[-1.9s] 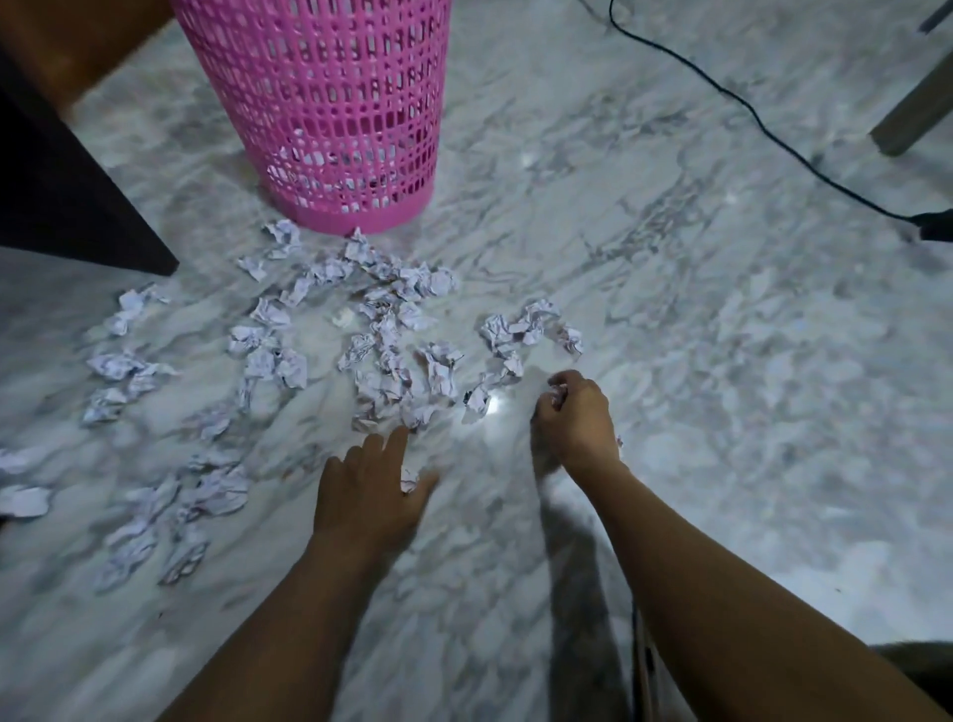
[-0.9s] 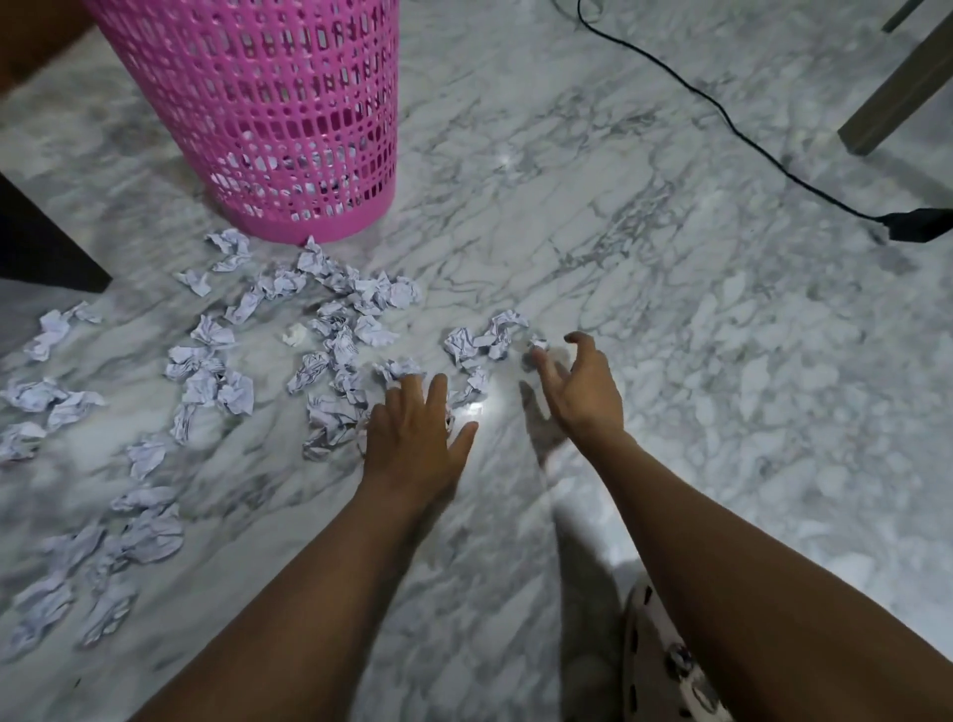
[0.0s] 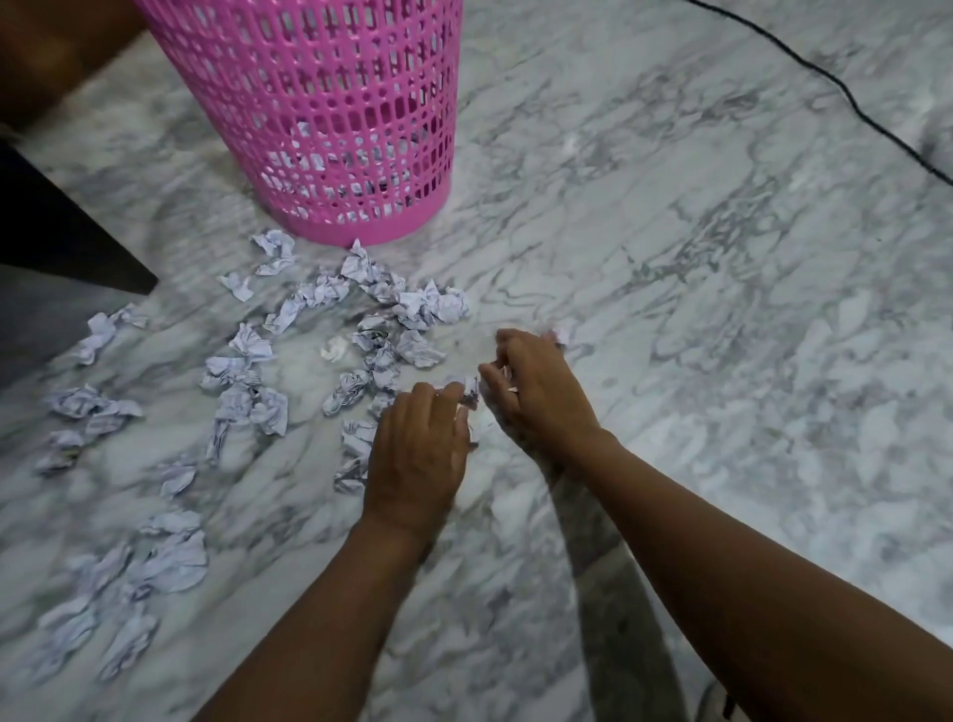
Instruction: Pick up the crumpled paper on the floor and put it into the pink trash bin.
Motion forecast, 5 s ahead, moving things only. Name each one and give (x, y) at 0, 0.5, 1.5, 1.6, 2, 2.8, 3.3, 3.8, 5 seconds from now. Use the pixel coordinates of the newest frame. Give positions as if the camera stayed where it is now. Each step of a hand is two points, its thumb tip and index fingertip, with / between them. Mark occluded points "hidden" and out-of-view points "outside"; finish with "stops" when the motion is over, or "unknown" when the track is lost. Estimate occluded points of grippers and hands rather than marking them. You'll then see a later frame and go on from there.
bunch of crumpled white paper: (435, 409) (390, 445) (374, 412) (370, 381) (364, 349) (378, 382) (370, 367) (358, 389) (198, 234)
bunch of crumpled white paper: (511, 372) (480, 365) (450, 363) (438, 315) (418, 332) (418, 343) (445, 315) (463, 428) (390, 194)
left hand: (454, 407)/(448, 386) (370, 446)/(372, 420) (389, 428)/(375, 423) (379, 395)/(363, 394) (352, 346)/(358, 313) (397, 379)/(373, 364) (389, 376)/(368, 378) (383, 393)/(362, 412) (268, 245)/(245, 279)
right hand: (487, 363)/(501, 366) (460, 356)/(455, 341) (431, 366)/(419, 332) (420, 317)/(411, 278) (397, 334)/(383, 323) (391, 348)/(392, 343) (432, 328)/(420, 312) (445, 429)/(456, 400) (353, 215)/(359, 211)

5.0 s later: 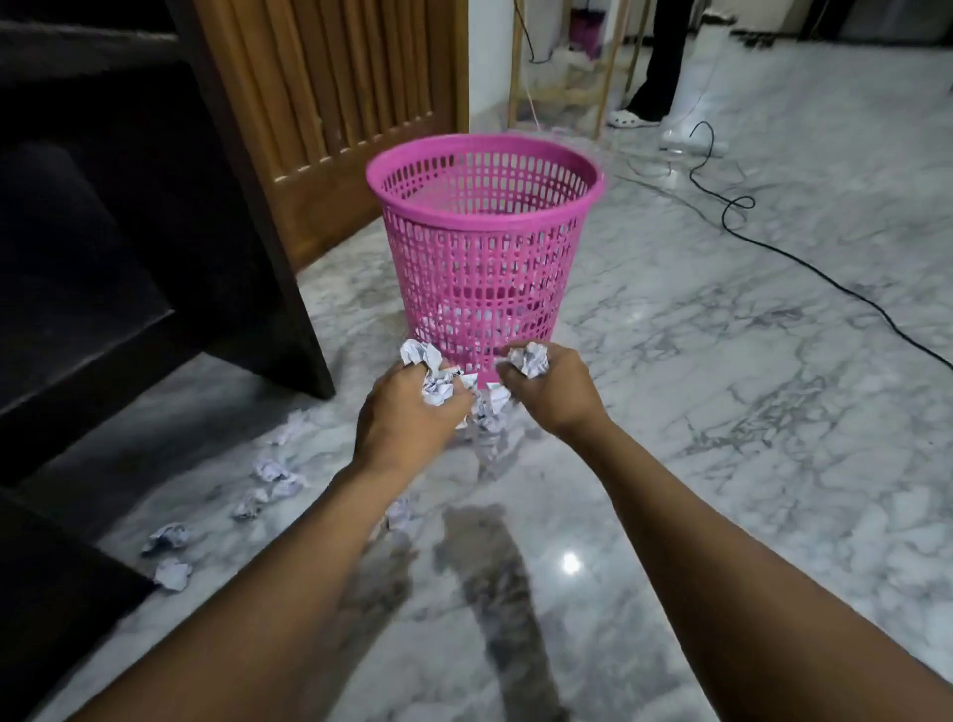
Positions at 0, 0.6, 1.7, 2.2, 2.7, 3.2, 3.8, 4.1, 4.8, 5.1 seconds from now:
bunch of crumpled white paper: (430, 374) (453, 88) hidden hidden hidden hidden hidden hidden hidden hidden
bunch of crumpled white paper: (527, 360) (557, 93) hidden hidden hidden hidden hidden hidden hidden hidden
bunch of crumpled white paper: (380, 469) (380, 469) (380, 469) (380, 469) (383, 466) (398, 457) (397, 468) (393, 462) (364, 476) (362, 480)
bunch of crumpled white paper: (456, 408) (456, 408) (456, 408) (456, 408) (408, 425) (400, 369) (397, 401) (400, 400) (356, 410) (376, 382)
left hand: (463, 383)/(448, 401) (489, 89)/(481, 112) (414, 354)/(379, 335) (437, 499)/(370, 453) (417, 475)/(365, 436) (408, 463)/(395, 450) (410, 462)/(395, 465) (395, 462)/(392, 462) (368, 467)/(364, 476) (376, 460)/(359, 476)
right hand: (503, 370)/(505, 368) (540, 90)/(537, 94) (462, 392)/(475, 365) (430, 440)/(445, 394) (399, 432)/(398, 422) (392, 378)/(391, 356) (384, 408)/(390, 395) (404, 414)/(396, 390) (351, 415)/(350, 410) (370, 387)/(373, 384)

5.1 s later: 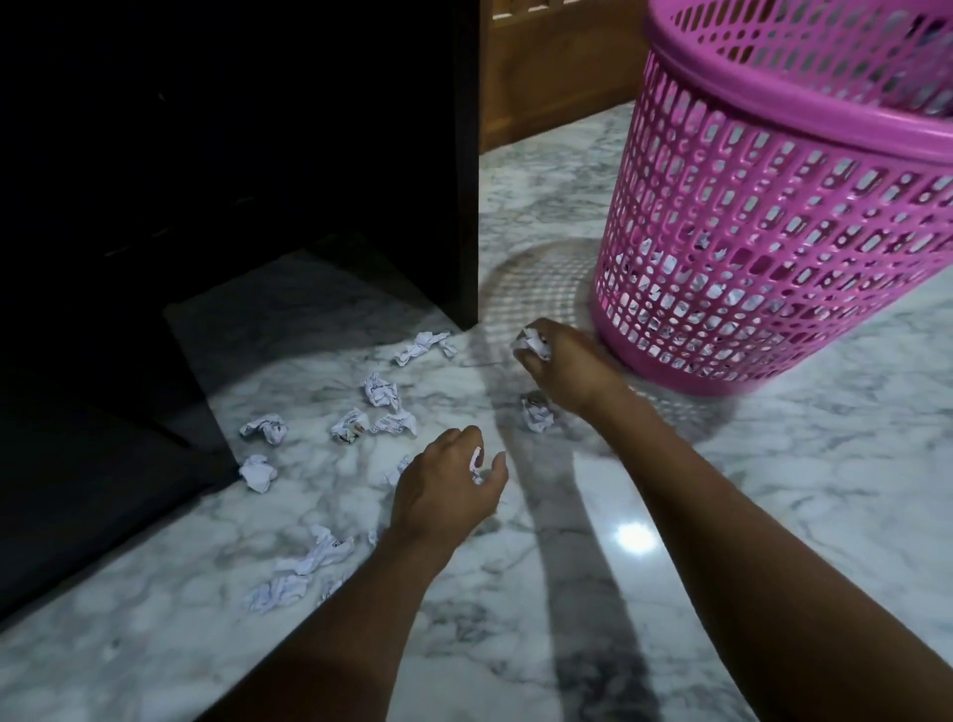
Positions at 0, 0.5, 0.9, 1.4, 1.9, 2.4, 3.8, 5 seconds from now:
bunch of crumpled white paper: (475, 464) (439, 481) (311, 549) (301, 582) (297, 592) (314, 610) (323, 427) hidden
bunch of crumpled white paper: (532, 344) (521, 416) (393, 473) (382, 518) (361, 591) (381, 588) (410, 402) hidden
left hand: (499, 449)/(473, 463) (465, 458)/(439, 473) (324, 519)/(325, 528) (322, 564)/(321, 540) (330, 575)/(336, 545) (351, 552)/(333, 594) (338, 425)/(341, 429) outside
right hand: (522, 346)/(525, 341) (525, 420)/(513, 404) (394, 468)/(385, 449) (384, 510)/(369, 491) (356, 621)/(349, 565) (368, 594)/(367, 563) (416, 409)/(411, 411) (856, 94)/(866, 48)

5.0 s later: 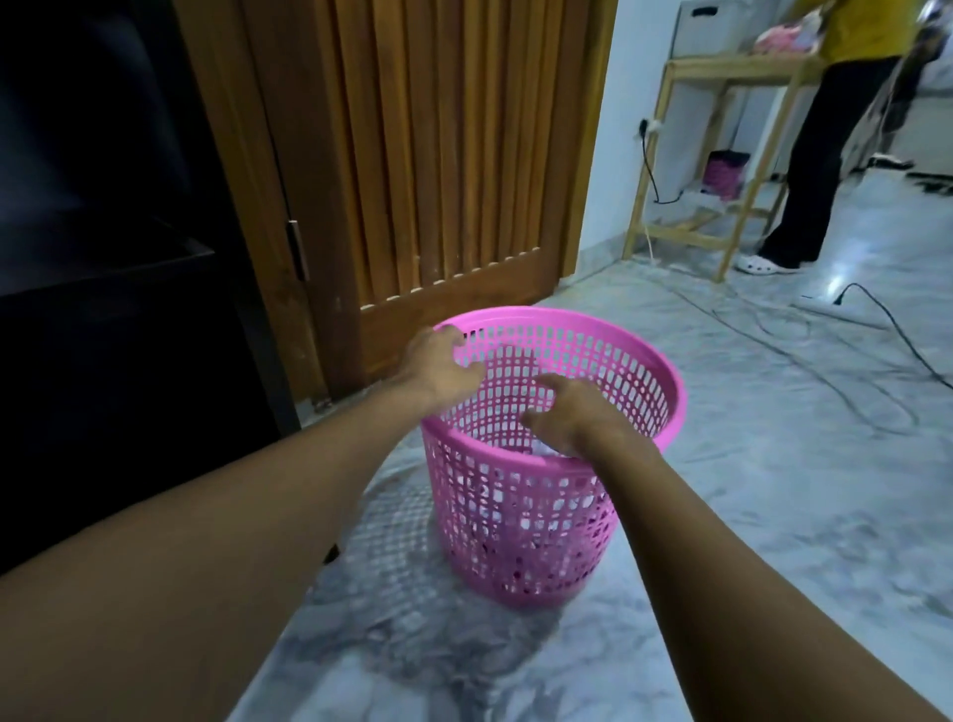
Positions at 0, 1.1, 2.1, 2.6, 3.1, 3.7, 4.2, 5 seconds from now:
bunch of crumpled white paper: hidden hidden (100, 714) (114, 705) (134, 716) outside outside outside
bunch of crumpled white paper: (266, 597) (266, 597) (251, 642) (243, 667) (213, 698) (241, 690) (263, 686) (229, 681)
left hand: (481, 362)/(464, 346) (185, 608)/(149, 580) outside outside/(87, 687) (140, 699)/(123, 711) outside outside outside
right hand: (519, 411)/(534, 376) (199, 587)/(199, 520) unknown

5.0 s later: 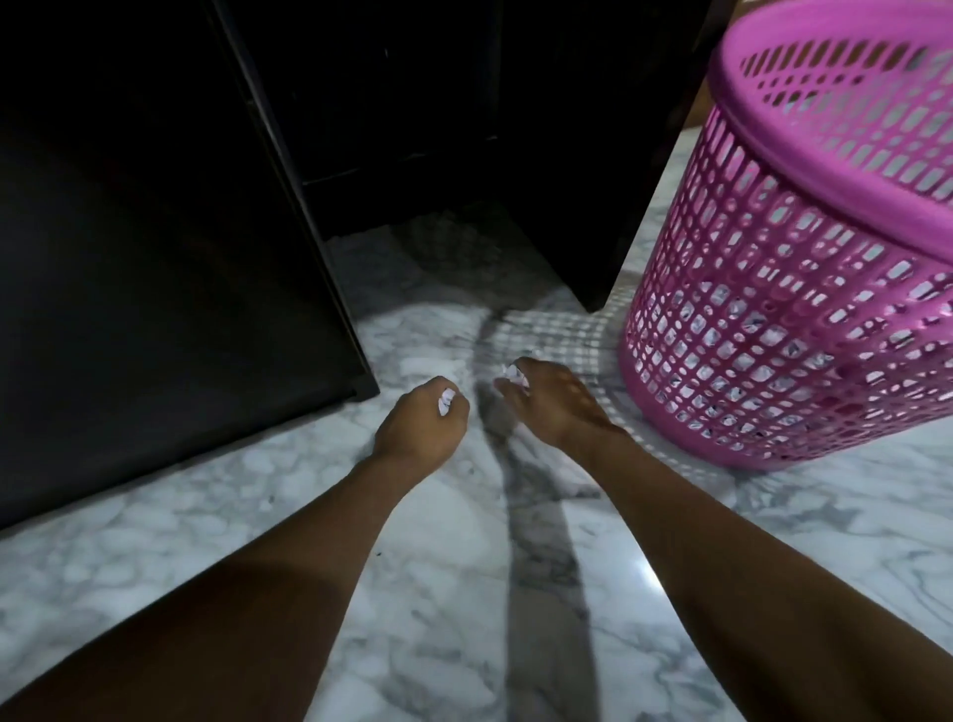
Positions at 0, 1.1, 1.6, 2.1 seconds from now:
pink plastic trash bin: (797, 246) (797, 246) (648, 315) (495, 312)
left hand: (454, 393)/(450, 413) (935, 135)/(888, 67) (658, 244)/(614, 203) (369, 300)/(332, 267)
right hand: (498, 375)/(508, 377) outside outside (853, 196)/(881, 101)

